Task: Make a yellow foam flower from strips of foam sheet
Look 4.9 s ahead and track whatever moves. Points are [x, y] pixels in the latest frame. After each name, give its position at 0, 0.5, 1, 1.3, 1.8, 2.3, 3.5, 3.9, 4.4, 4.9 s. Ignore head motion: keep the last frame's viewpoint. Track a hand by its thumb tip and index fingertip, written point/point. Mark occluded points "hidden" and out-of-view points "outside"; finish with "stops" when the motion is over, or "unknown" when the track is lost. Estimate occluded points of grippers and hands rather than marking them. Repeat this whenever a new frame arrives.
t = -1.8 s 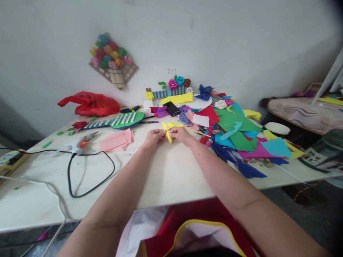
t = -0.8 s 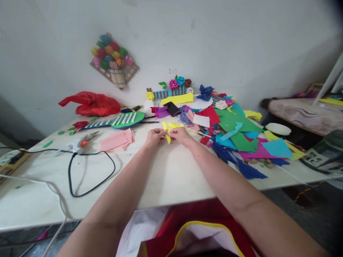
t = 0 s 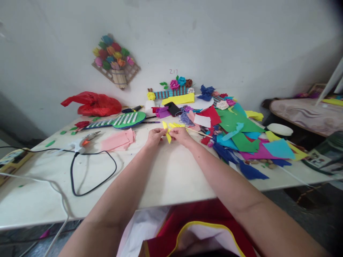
left hand: [169, 129]/[166, 133] [169, 129]/[164, 134] [168, 129]/[165, 133] [168, 129]/[165, 134] [167, 129]/[163, 133] [158, 124]/[160, 129] [166, 131]/[162, 129] [164, 132]/[164, 129] [160, 132]/[160, 129] [162, 131]/[161, 129]
right hand: [168, 134]/[169, 136] [169, 136]/[168, 138] [169, 134]/[168, 137] [169, 133]/[169, 136] [166, 135]/[169, 137] [166, 135]/[168, 137] [168, 134]/[169, 135] [169, 132]/[169, 135] [183, 129]/[179, 127] [179, 130]/[178, 131]

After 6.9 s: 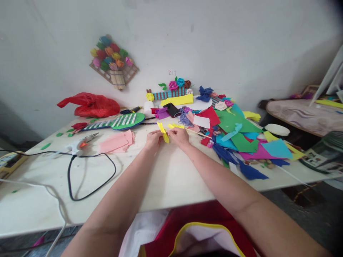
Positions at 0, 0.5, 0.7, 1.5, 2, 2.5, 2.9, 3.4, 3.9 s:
yellow foam strip: [173, 126] [173, 126] [173, 127] [170, 124] [163, 127] [164, 130] hidden hidden hidden
right hand: [170, 131]/[169, 133] [180, 133]/[176, 130] [178, 134]/[174, 131] [177, 128]/[173, 126] [170, 130]/[164, 128] [169, 133]/[166, 131] [169, 135]/[166, 131] [171, 134]/[169, 130] [170, 134]/[170, 129]

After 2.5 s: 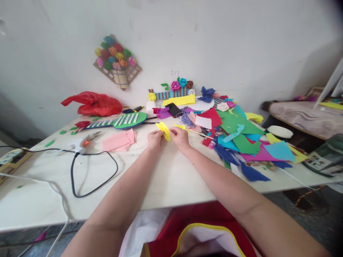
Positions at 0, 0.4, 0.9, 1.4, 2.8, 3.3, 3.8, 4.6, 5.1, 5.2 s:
folded yellow foam petal bunch: [163, 131] [164, 131] [166, 130] [167, 129] [170, 131] [171, 131] [171, 131] [171, 131] [167, 132] [168, 132]
left hand: [165, 132]/[163, 132] [166, 133]/[164, 132] [168, 132]/[166, 132] [169, 131]/[167, 130] [172, 132]/[171, 131] [172, 132]/[172, 133] [172, 131]/[171, 134] [172, 130]/[172, 133] [170, 131]/[165, 131] [171, 132]/[165, 131]
right hand: [171, 133]/[168, 131] [170, 134]/[168, 131] [173, 133]/[171, 130] [172, 134]/[171, 129] [173, 133]/[173, 131] [173, 132]/[173, 131] [173, 132]/[173, 132] [172, 128]/[176, 132] stops

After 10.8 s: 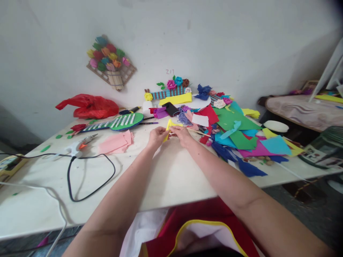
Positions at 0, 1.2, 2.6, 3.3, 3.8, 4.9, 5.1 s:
yellow foam strip: hidden hidden [178, 121] [172, 121] [168, 123] [166, 130] [167, 131]
left hand: [172, 131]/[168, 133] [172, 133]/[169, 134] [166, 130]/[160, 124] [164, 128]/[163, 126] [165, 130]/[164, 128] [165, 132]/[165, 134] [166, 131]/[166, 133]
right hand: [169, 128]/[169, 129] [171, 126]/[171, 128] [183, 125]/[183, 125] [177, 125]/[176, 127] [173, 127]/[172, 129] [169, 130]/[169, 131] [169, 132]/[170, 132]

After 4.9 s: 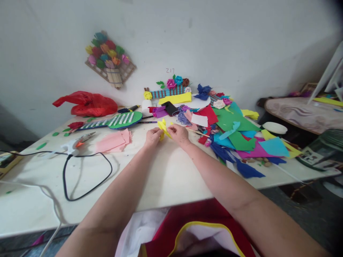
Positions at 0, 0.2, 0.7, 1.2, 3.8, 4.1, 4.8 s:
right hand: [168, 130]/[168, 130] [168, 131]/[168, 132] [169, 129]/[169, 130] [180, 130]/[178, 128] [167, 132]/[165, 131] stops

